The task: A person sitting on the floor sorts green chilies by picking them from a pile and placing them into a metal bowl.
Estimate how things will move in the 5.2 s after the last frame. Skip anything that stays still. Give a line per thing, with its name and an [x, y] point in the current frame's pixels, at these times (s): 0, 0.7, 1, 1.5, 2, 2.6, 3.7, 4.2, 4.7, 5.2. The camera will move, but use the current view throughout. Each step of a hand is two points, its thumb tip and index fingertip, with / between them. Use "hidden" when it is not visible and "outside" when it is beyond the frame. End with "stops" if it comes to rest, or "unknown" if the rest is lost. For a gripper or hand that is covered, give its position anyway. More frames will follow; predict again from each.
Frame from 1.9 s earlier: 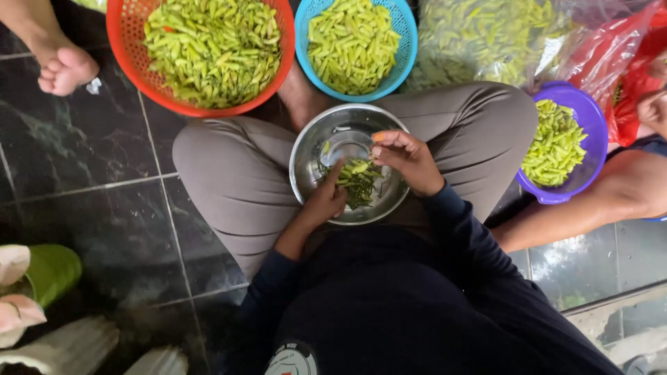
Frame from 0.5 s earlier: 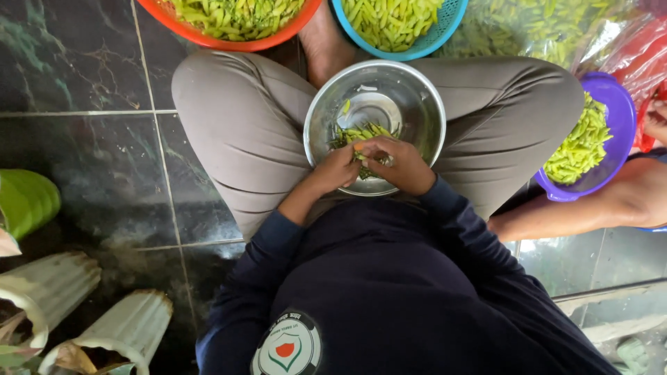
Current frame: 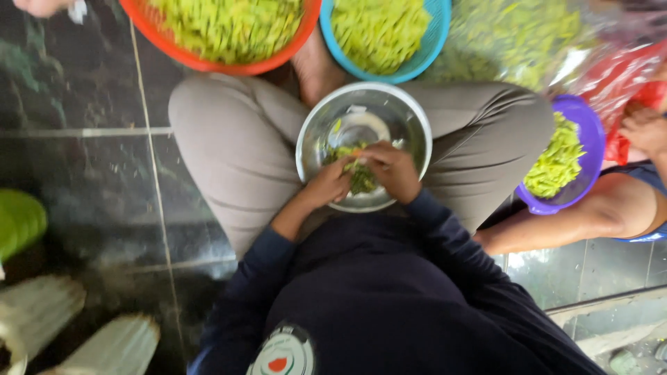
left hand: [349, 172]/[356, 160] [351, 173]/[357, 157] [350, 174]/[360, 163] [349, 177]/[362, 164] [352, 172]/[360, 155] [352, 177]/[357, 161] [352, 175]/[355, 157] [353, 174]/[358, 162] [355, 174]/[358, 159] [354, 181]/[357, 185]
right hand: [366, 161]/[357, 153] [370, 164]/[365, 165] [368, 172]/[366, 170] [358, 172]/[353, 172] [362, 165]/[359, 167] [365, 171]/[359, 170] [357, 172]/[356, 174] [366, 163]/[373, 151] [347, 176]/[345, 166] [413, 71]/[420, 56]

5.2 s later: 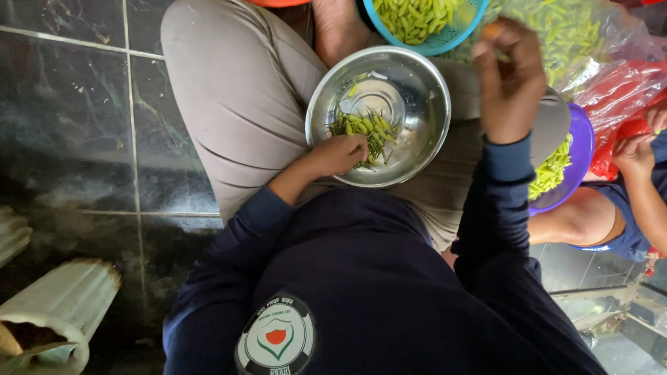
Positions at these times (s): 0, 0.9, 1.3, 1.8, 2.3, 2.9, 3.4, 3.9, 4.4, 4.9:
left hand: [360, 155]/[362, 159] [357, 154]/[369, 150] [361, 156]/[357, 162] [356, 161]/[353, 173] [354, 169]/[351, 179] [353, 175]/[350, 187] [356, 163]/[357, 176] [359, 157]/[371, 156] [357, 166]/[354, 176] [354, 165]/[352, 176]
right hand: [473, 46]/[488, 30] [378, 154]/[377, 136] [357, 151]/[362, 139] [363, 160]/[369, 158] [381, 136]/[379, 127] [349, 134]/[348, 124] [387, 142]/[386, 133] [377, 152]/[376, 148] [375, 167]/[378, 165] [392, 141]/[383, 131]

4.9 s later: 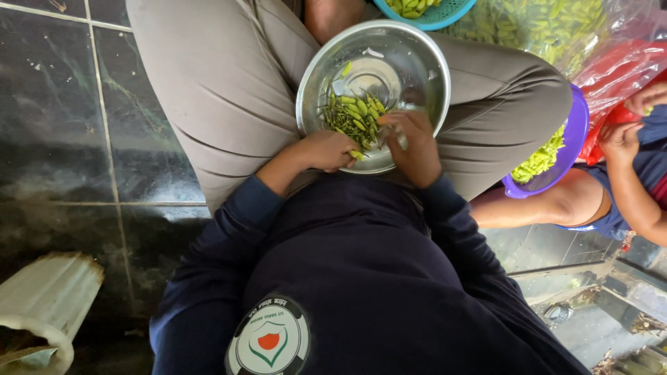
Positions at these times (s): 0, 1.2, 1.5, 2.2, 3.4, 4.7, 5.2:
left hand: [347, 156]/[345, 167] [348, 152]/[355, 155] [348, 153]/[342, 163] [347, 157]/[347, 165] [346, 155]/[356, 160] [349, 159]/[356, 156] [346, 157]/[356, 163]
right hand: [388, 132]/[380, 121] [367, 152]/[365, 143] [360, 157]/[352, 155] [380, 133]/[377, 124] [365, 151]/[368, 146] [375, 131]/[371, 120] [362, 119]/[361, 105]

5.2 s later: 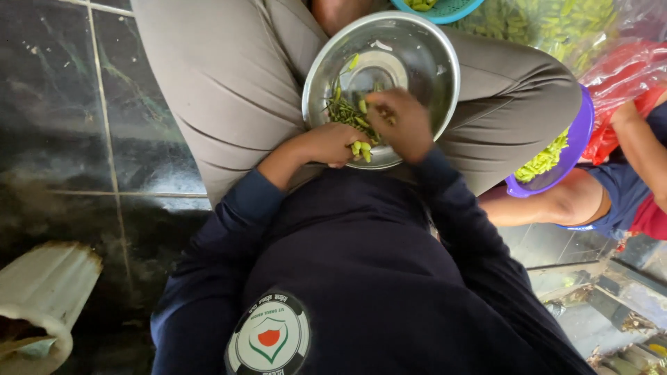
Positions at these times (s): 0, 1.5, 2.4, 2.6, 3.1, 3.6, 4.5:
handful of green chilies: [361, 150] [360, 147] [360, 151] [359, 150] [360, 144] [354, 139] [347, 140]
left hand: [351, 154]/[360, 159] [349, 149]/[369, 150] [347, 155]/[364, 160] [348, 152]/[368, 154] [357, 148]/[363, 155] [351, 141]/[372, 128] [356, 139]/[358, 149]
right hand: [369, 115]/[368, 100] [375, 149]/[378, 148] [391, 154]/[394, 143] [397, 112]/[395, 96] [392, 138]/[403, 128] [369, 148]/[372, 145] [391, 129]/[384, 120]

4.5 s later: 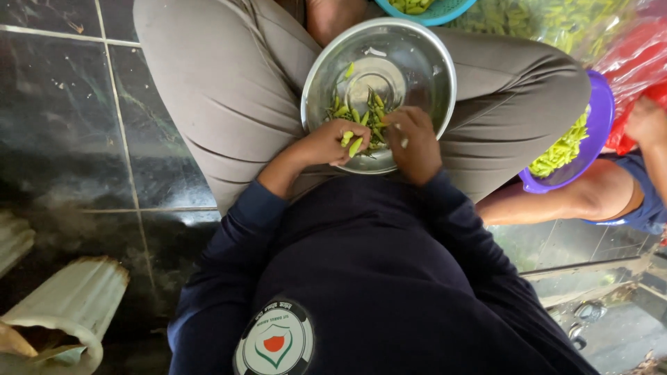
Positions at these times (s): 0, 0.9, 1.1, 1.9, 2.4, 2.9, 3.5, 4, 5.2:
handful of green chilies: [351, 143] [337, 128] [338, 127] [348, 130] [348, 132] [351, 135] [356, 138] [338, 124] [349, 125]
left hand: [360, 141]/[362, 151] [352, 121]/[353, 130] [348, 120]/[351, 128] [356, 123]/[362, 132] [356, 134]/[369, 125] [356, 137]/[374, 133] [356, 137]/[369, 141] [354, 123]/[354, 129] [356, 117]/[359, 126]
right hand: [393, 129]/[385, 121] [354, 118]/[360, 111] [350, 119]/[359, 111] [367, 123]/[374, 112] [362, 131]/[361, 125] [358, 130]/[353, 129] [379, 121]/[389, 87] [349, 125]/[348, 114] [371, 123]/[370, 113]

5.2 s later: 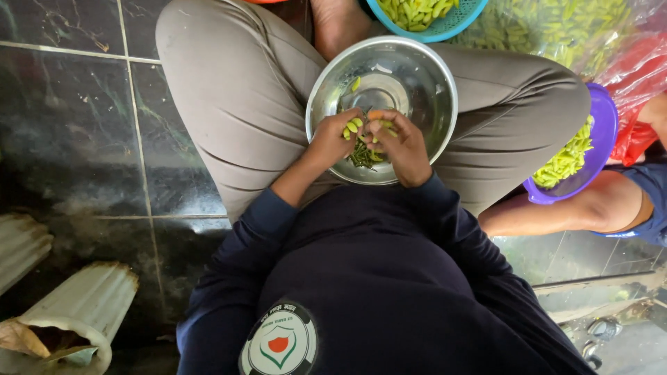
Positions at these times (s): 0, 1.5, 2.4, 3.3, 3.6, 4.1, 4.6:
pale green chili: [355, 83] [355, 83] [355, 83] [355, 83] [362, 97] [372, 121] [363, 126]
left hand: [358, 120]/[361, 128] [344, 108]/[357, 89] [358, 120]/[359, 113] [358, 133]/[367, 114] [354, 142]/[362, 135] [358, 134]/[370, 116] [362, 137]/[368, 115]
right hand: [372, 124]/[372, 115] [373, 115]/[371, 111] [355, 120]/[361, 109] [384, 99]/[393, 91] [355, 89]/[343, 82] [375, 123]/[378, 112] [367, 126]/[372, 115]

